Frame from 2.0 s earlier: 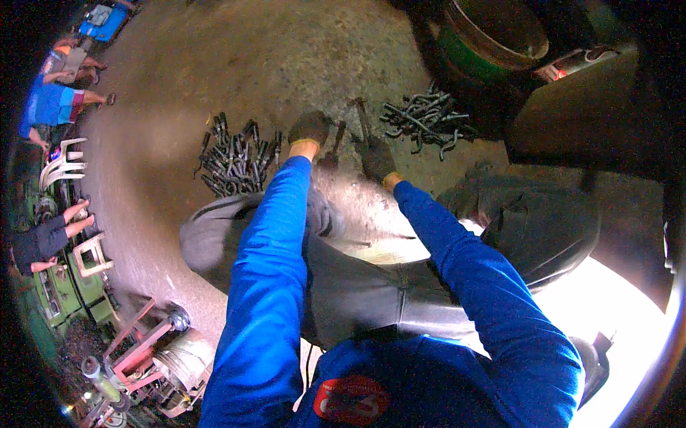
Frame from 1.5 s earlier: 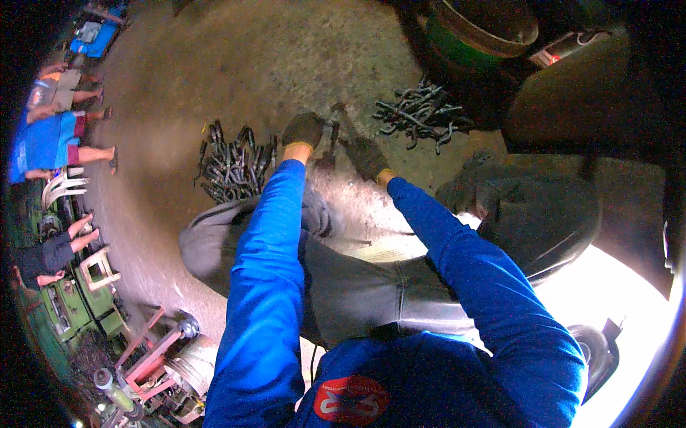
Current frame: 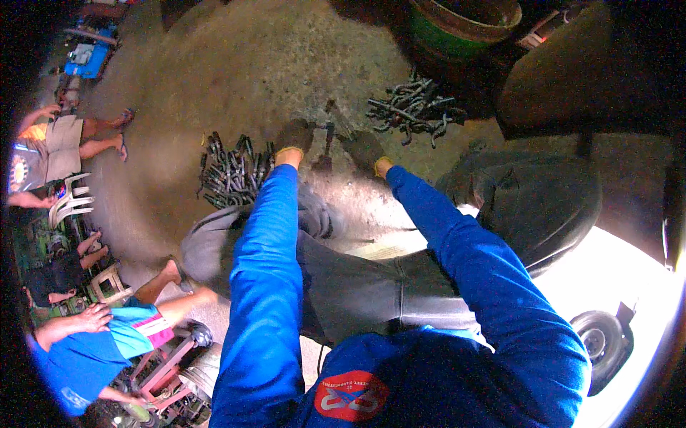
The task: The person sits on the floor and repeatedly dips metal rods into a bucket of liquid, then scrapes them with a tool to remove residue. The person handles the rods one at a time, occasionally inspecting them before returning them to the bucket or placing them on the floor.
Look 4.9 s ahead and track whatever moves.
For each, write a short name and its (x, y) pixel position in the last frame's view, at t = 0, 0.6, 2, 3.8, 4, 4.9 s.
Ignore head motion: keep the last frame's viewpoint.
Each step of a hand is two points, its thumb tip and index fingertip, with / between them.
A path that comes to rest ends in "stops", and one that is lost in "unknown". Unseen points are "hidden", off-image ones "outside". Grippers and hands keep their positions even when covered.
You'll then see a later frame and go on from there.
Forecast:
left hand: (310, 127)/(306, 126) (302, 130)/(300, 129) (299, 135)/(298, 134) (307, 136)/(303, 135) (303, 136)/(300, 135) (303, 139)/(298, 137)
right hand: (341, 146)/(347, 150) (333, 149)/(333, 144) (333, 150)/(337, 148) (340, 149)/(345, 147) (337, 149)/(340, 144) (333, 148)/(339, 145)

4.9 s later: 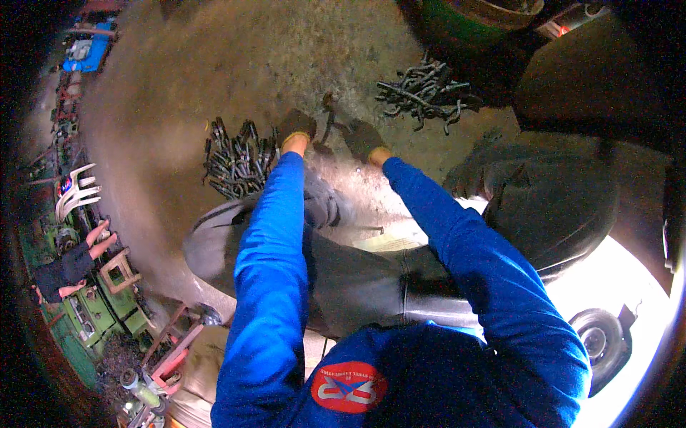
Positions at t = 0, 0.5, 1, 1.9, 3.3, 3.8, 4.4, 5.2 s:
bent metal rod with socket end: (329, 123) (337, 118) (340, 116) (345, 114) (334, 123) (351, 123) (348, 123) (345, 129)
metal chipping hammer: (340, 111) (349, 106) (349, 98) (353, 102) (349, 107) (370, 118) (367, 112) (364, 125)
left hand: (311, 122)/(305, 120) (315, 119)/(307, 118) (317, 115)/(312, 113) (316, 113)/(312, 113) (314, 119)/(314, 116) (324, 114)/(328, 112) (324, 118)/(323, 114) (318, 122)/(321, 120)
right hand: (341, 133)/(348, 128) (347, 131)/(347, 123) (343, 120)/(354, 116) (343, 131)/(356, 123) (349, 124)/(359, 123) (368, 129)/(370, 126) (363, 130)/(366, 126) (355, 130)/(365, 131)

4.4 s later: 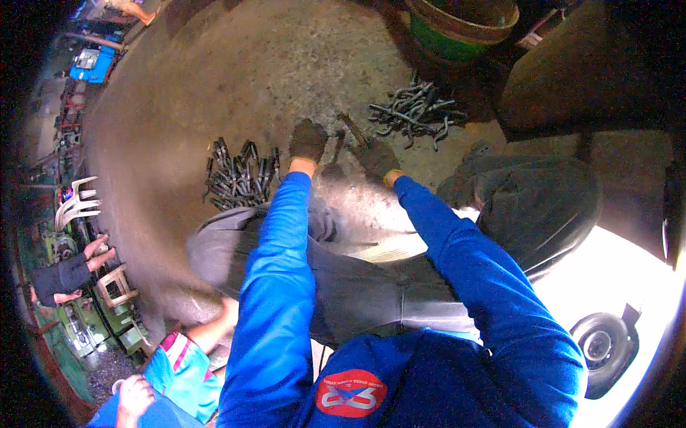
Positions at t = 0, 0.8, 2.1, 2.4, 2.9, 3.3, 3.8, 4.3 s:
bent metal rod with socket end: (339, 144) (335, 150) (368, 118) (355, 67) (376, 15) outside (480, 27) hidden
metal chipping hammer: (354, 129) (343, 141) hidden hidden (370, 158) stops
green plastic bucket: (460, 24) (460, 24) (460, 24) (460, 24) (460, 24) (460, 24) (471, 8) (476, 25)
left hand: (316, 140)/(315, 136) (310, 144)/(312, 142) (359, 93)/(353, 94) (344, 83)/(340, 82) (419, 73)/(408, 50) (424, 51)/(415, 54) (452, 42)/(434, 47) (451, 92)/(445, 88)
right hand: (352, 150)/(356, 146) (345, 150)/(354, 151) (379, 108)/(374, 116) (341, 83)/(328, 80) (384, 35)/(382, 39) outside (483, 15)/(489, 15) (464, 55)/(466, 59)

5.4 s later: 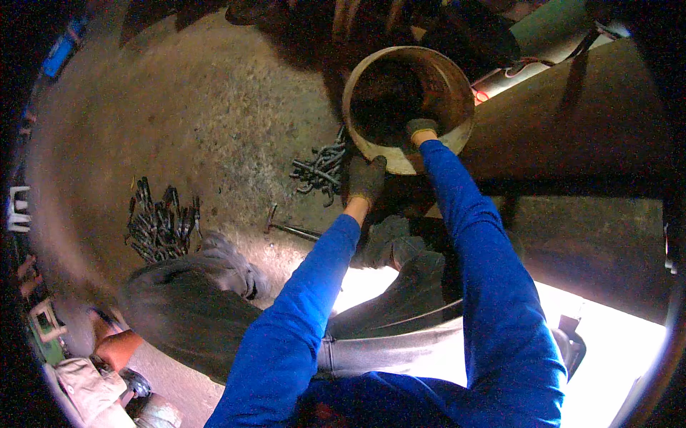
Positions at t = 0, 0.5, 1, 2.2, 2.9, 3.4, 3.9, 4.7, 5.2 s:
bent metal rod with socket end: hidden hidden hidden (403, 55) (245, 138) (198, 147) (195, 167) (182, 212) (164, 214)
green plastic bucket: (407, 110) (411, 112) (412, 114) (395, 61) (427, 78) stops
left hand: (384, 154)/(374, 151) (387, 158)/(377, 157) (388, 159)/(375, 160) (375, 91)/(365, 84) (261, 177)/(264, 187) (228, 179)/(227, 172) (215, 189)/(208, 172) (187, 199)/(181, 182) (153, 187)/(151, 178)
right hand: (408, 127)/(409, 126) (409, 125)/(410, 123) (411, 125)/(413, 122) (412, 89)/(400, 88) (252, 208)/(247, 202) (223, 192)/(223, 180) (209, 188)/(208, 182) (173, 202)/(170, 188) (147, 201)/(148, 194)

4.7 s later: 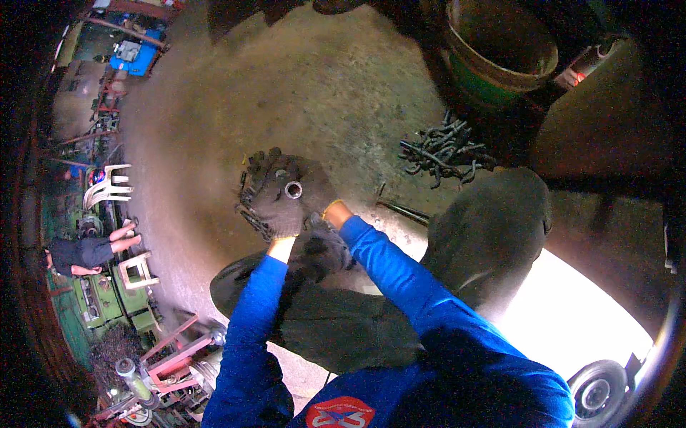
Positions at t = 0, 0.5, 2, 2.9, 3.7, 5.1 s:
bent metal rod with socket end: (288, 184) (271, 185) (260, 191) (260, 193) (238, 180) (314, 120)
left hand: (292, 173)/(286, 159) (260, 162)/(258, 155) (265, 170)/(252, 157) (264, 172)/(255, 158) (252, 164)/(246, 150) (299, 153)/(293, 154)
right hand: (280, 176)/(278, 164) (255, 175)/(256, 169) (245, 178)/(238, 168) (244, 183)/(240, 171) (288, 169)/(286, 161) (496, 43)/(500, 41)

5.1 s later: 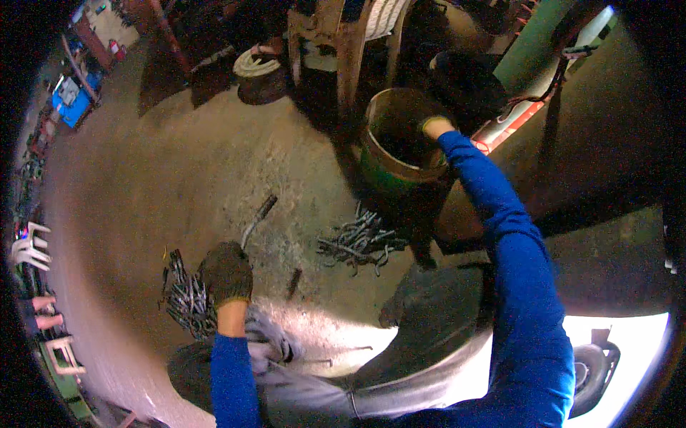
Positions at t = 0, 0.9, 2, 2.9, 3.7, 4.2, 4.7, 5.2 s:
bent metal rod with socket end: (255, 221) (317, 183) (411, 135) (401, 139) (389, 146) (384, 145) (397, 146) (406, 143)
metal chipping hammer: hidden hidden (465, 103) (453, 100) hidden hidden (472, 112) (479, 98)
left hand: (242, 255)/(236, 256) (307, 221)/(300, 216) (402, 160)/(392, 153) (394, 161)/(377, 150) (380, 164)/(366, 161) (384, 161)/(372, 158) (387, 159)/(380, 156) (393, 159)/(383, 152)
right hand: (420, 128)/(423, 125) (432, 141)/(434, 139) (493, 125)/(488, 109) (499, 118)/(484, 100) (458, 115)/(459, 112) (439, 141)/(441, 137) (478, 120)/(474, 118) (509, 105)/(502, 102)

